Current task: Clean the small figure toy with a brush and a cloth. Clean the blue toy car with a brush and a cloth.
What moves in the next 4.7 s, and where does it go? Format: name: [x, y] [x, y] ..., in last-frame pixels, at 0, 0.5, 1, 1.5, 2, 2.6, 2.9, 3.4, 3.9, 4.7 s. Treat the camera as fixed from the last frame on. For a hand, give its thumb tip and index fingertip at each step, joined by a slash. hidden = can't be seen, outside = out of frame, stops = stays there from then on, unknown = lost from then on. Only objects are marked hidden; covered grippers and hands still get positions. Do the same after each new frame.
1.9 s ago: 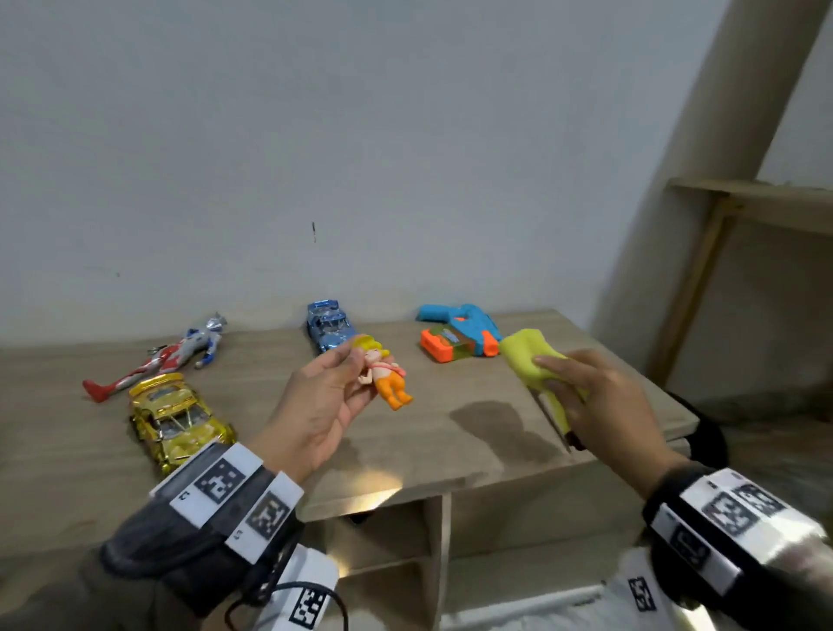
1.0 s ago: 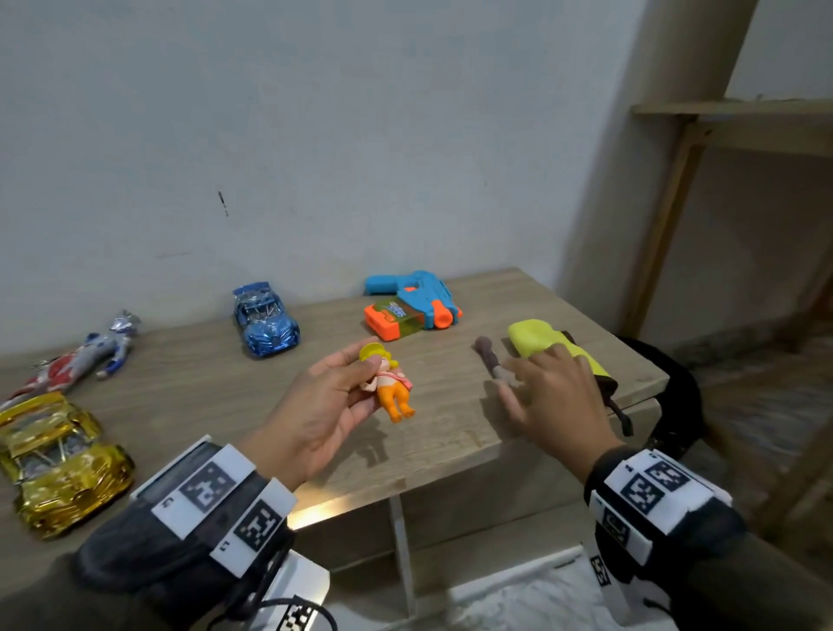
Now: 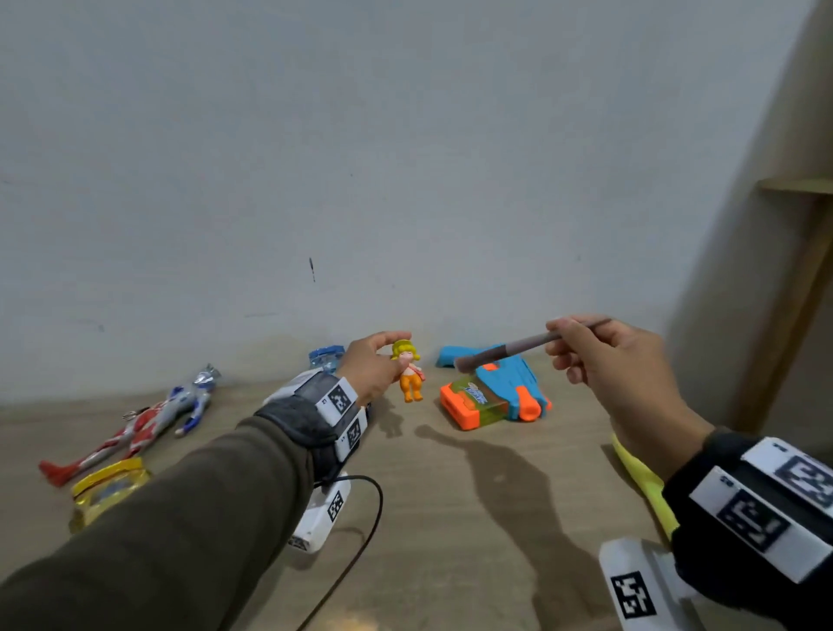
small yellow and orange doll figure: [409, 371] [413, 390] stops
long-handled brush: [530, 343] [522, 348] [518, 349] [460, 349] [451, 349] [461, 337] [467, 377] [383, 516] [332, 590] outside
blue toy car: [327, 359] [327, 359] [327, 359] [327, 359] [341, 390] [351, 367] [326, 415] [261, 584] [263, 580] [260, 591]
left hand: [414, 360]/[416, 339] [412, 380]/[414, 362] [406, 379]/[408, 356] [322, 366]/[309, 357] [334, 385]/[319, 360] [337, 373]/[331, 330] [312, 437]/[293, 355] outside/[192, 543] outside/[199, 531] outside/[197, 540]
right hand: [559, 322]/[548, 329] [546, 330]/[535, 334] [541, 333]/[529, 336] [485, 331]/[473, 334] [471, 331]/[461, 334] [493, 320]/[480, 323] [523, 353]/[502, 357] [460, 466]/[412, 489] [392, 495]/[355, 536] [302, 561]/[296, 572]

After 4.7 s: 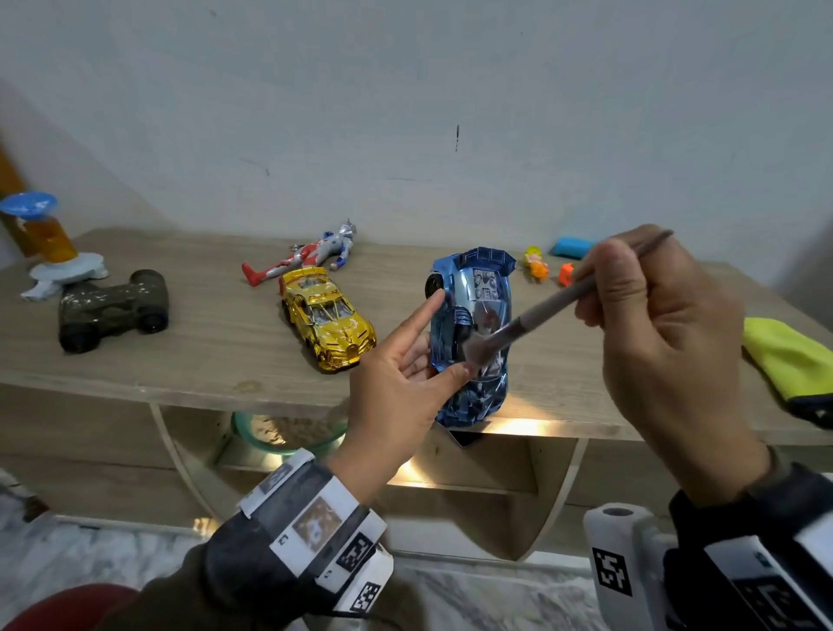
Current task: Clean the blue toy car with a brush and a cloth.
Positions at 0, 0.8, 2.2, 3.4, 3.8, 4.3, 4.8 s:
long-handled brush: [568, 297] [526, 332] [582, 302] [529, 267] [539, 307] [614, 247] [795, 308]
blue toy car: [471, 337] [441, 315] [440, 307] [454, 321] [465, 319] [488, 308] [591, 310]
left hand: [474, 376]/[439, 286] [439, 340]/[397, 277] [422, 341]/[403, 269] [465, 362]/[429, 279] [474, 365]/[440, 279] [472, 336]/[436, 276] [533, 337]/[506, 279]
right hand: [618, 239]/[580, 269] [567, 271]/[537, 309] [658, 232]/[602, 276] [580, 265]/[537, 280] [584, 273]/[541, 303] [668, 255]/[612, 260] [799, 328]/[776, 306]

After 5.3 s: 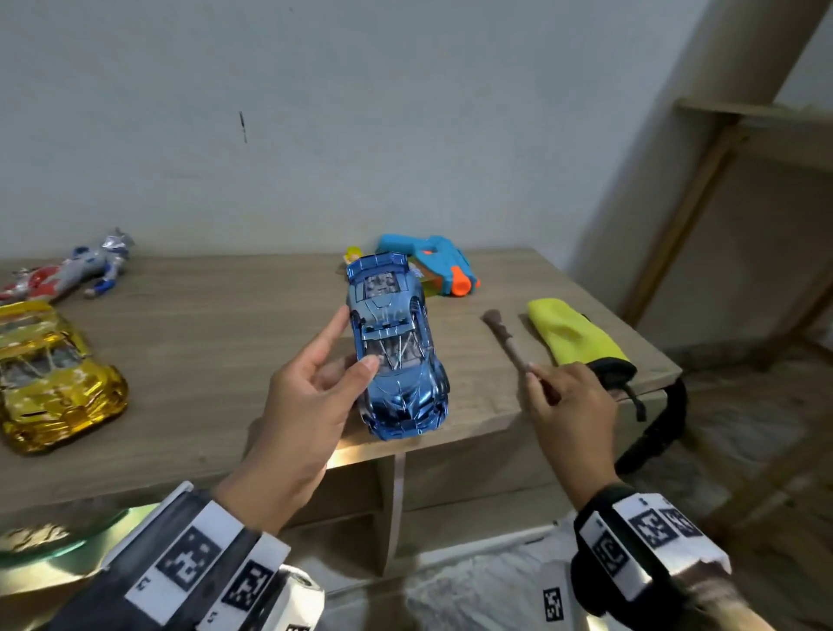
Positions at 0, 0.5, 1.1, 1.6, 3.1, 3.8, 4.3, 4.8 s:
yellow cleaning cloth: [578, 340] [563, 334] [465, 266] [216, 257] [102, 344] [98, 245] [67, 362] [186, 322]
blue toy car: [394, 346] [421, 346] [365, 333] [151, 333] [73, 289] [140, 336] [124, 310] [166, 288]
left hand: [375, 368]/[354, 308] [403, 367]/[384, 303] [341, 362]/[319, 291] [164, 368]/[83, 275] [12, 330]/[26, 249] [172, 377]/[79, 274] [94, 329]/[74, 280] [119, 325]/[120, 259]
right hand: [531, 375]/[529, 370] [554, 332]/[565, 312] [457, 253]/[449, 216] [228, 248]/[190, 216] [133, 344]/[41, 336] [164, 280]/[88, 257] [98, 357]/[32, 362] [224, 309]/[143, 293]

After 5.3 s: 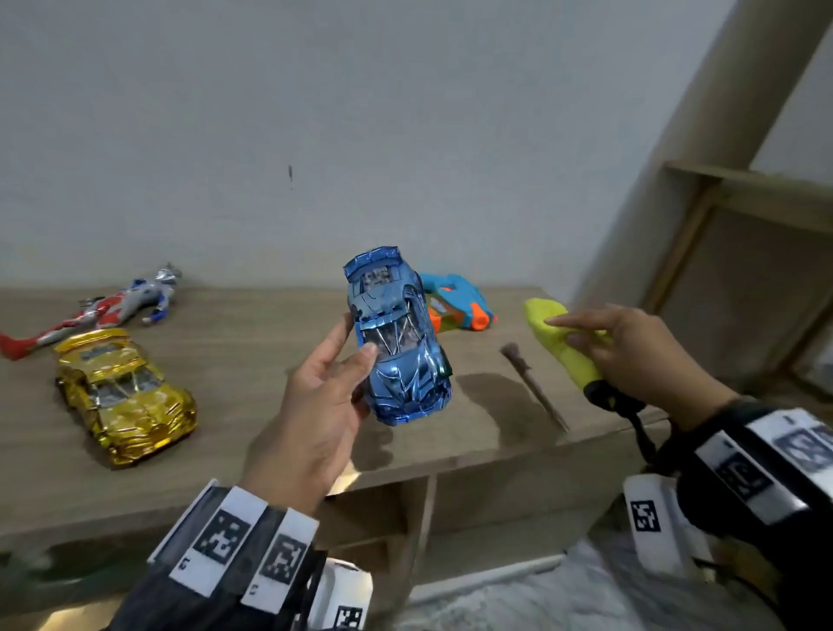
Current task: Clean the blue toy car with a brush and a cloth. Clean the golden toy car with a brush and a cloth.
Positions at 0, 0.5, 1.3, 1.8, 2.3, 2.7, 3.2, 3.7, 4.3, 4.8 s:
yellow cleaning cloth: [570, 349] [575, 364] [574, 367] [590, 367] stops
long-handled brush: [534, 385] [534, 385] [534, 385] [532, 376] [516, 334] [475, 283] [466, 281] [463, 285] [452, 279] [341, 329]
blue toy car: [396, 336] [470, 355] [466, 360] [444, 349] [387, 343] [338, 293] [351, 278] [338, 289] stops
left hand: [378, 354]/[364, 311] [448, 376]/[440, 336] [448, 383]/[427, 334] [428, 369]/[407, 325] [372, 363]/[350, 324] [321, 309]/[305, 275] [337, 284]/[332, 266] [323, 294]/[326, 281] [297, 277]/[288, 265] [91, 353]/[74, 335]
right hand: [565, 341]/[543, 326] [583, 367]/[572, 350] [583, 371]/[571, 350] [539, 383]/[539, 354] [535, 335]/[523, 328] [502, 276]/[488, 273] [498, 270]/[475, 272] [485, 282]/[469, 280] [478, 272]/[461, 269] [366, 320]/[347, 312]

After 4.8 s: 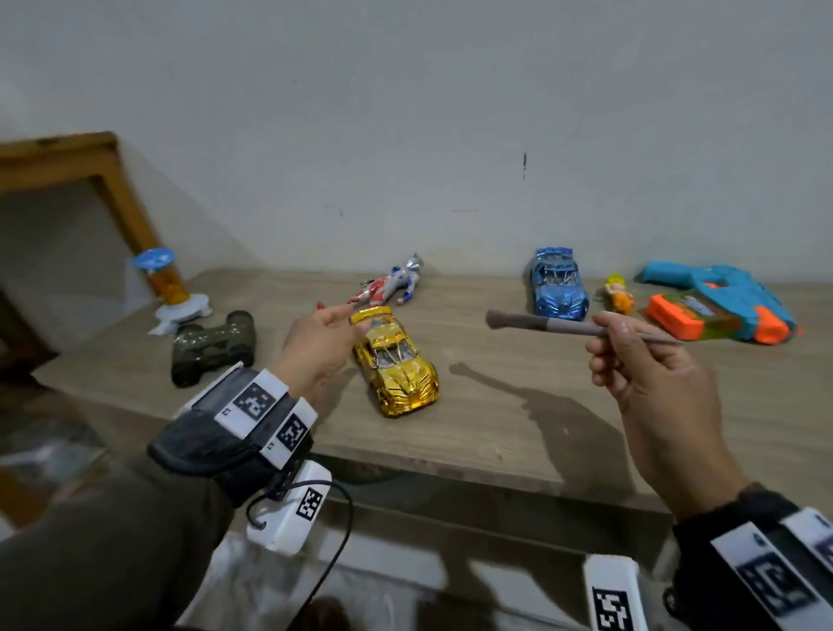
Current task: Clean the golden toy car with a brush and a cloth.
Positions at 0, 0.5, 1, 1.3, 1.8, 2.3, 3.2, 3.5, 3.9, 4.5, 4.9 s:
long-handled brush: [582, 329] [530, 347] [577, 318] [668, 306] [729, 315] [699, 329] [632, 382] [627, 382] [575, 381] [587, 399] [690, 294]
golden toy car: [393, 362] [395, 360] [427, 366] [491, 398] [534, 394] [546, 402] [519, 377] [493, 365] [485, 367] [476, 355] [501, 359]
left hand: [369, 327]/[358, 311] [399, 346]/[368, 327] [421, 361]/[397, 314] [486, 405]/[452, 326] [527, 407]/[493, 315] [541, 419]/[505, 327] [517, 397]/[471, 305] [491, 378]/[446, 299] [493, 376]/[439, 298] [465, 363]/[428, 300] [482, 375]/[455, 298]
right hand: [619, 323]/[590, 311] [554, 340]/[535, 330] [613, 307]/[583, 299] [731, 271]/[687, 292] [802, 288]/[744, 310] [770, 280]/[712, 317] [682, 308]/[636, 358] [671, 316]/[623, 360] [614, 348]/[575, 382] [616, 351]/[575, 390] [798, 254]/[716, 301]

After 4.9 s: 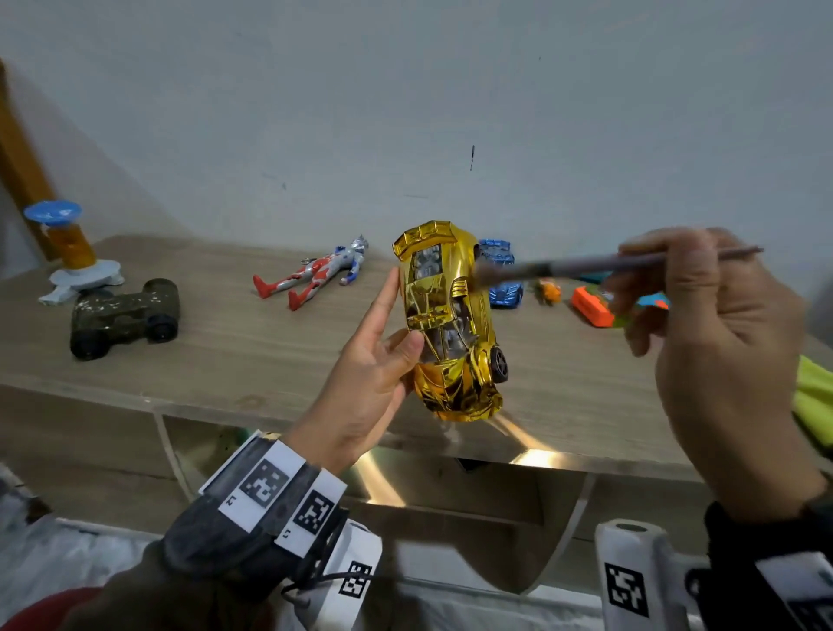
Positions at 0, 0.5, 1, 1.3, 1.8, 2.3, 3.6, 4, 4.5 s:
yellow cleaning cloth: [815, 394] [815, 394] [815, 394] [815, 394] [815, 394] outside hidden hidden hidden
long-handled brush: [613, 264] [652, 257] [535, 319] [648, 275] [765, 404] [723, 396] stops
golden toy car: [448, 321] [466, 335] [465, 343] [481, 339] [618, 365] [631, 373] [406, 351] [352, 356] [274, 318]
left hand: [427, 341]/[404, 269] [471, 367]/[422, 268] [469, 375]/[421, 274] [472, 343]/[439, 277] [600, 366]/[572, 304] [610, 374]/[592, 314] [390, 370]/[350, 279] [349, 369]/[307, 288] [260, 329]/[217, 277]
right hand: [697, 222]/[634, 262] [746, 209]/[665, 242] [582, 273]/[533, 304] [743, 246]/[669, 259] [768, 421]/[762, 404] [798, 381]/[830, 365] [561, 378]/[523, 322] [401, 402]/[364, 370] [345, 511]/[307, 511]

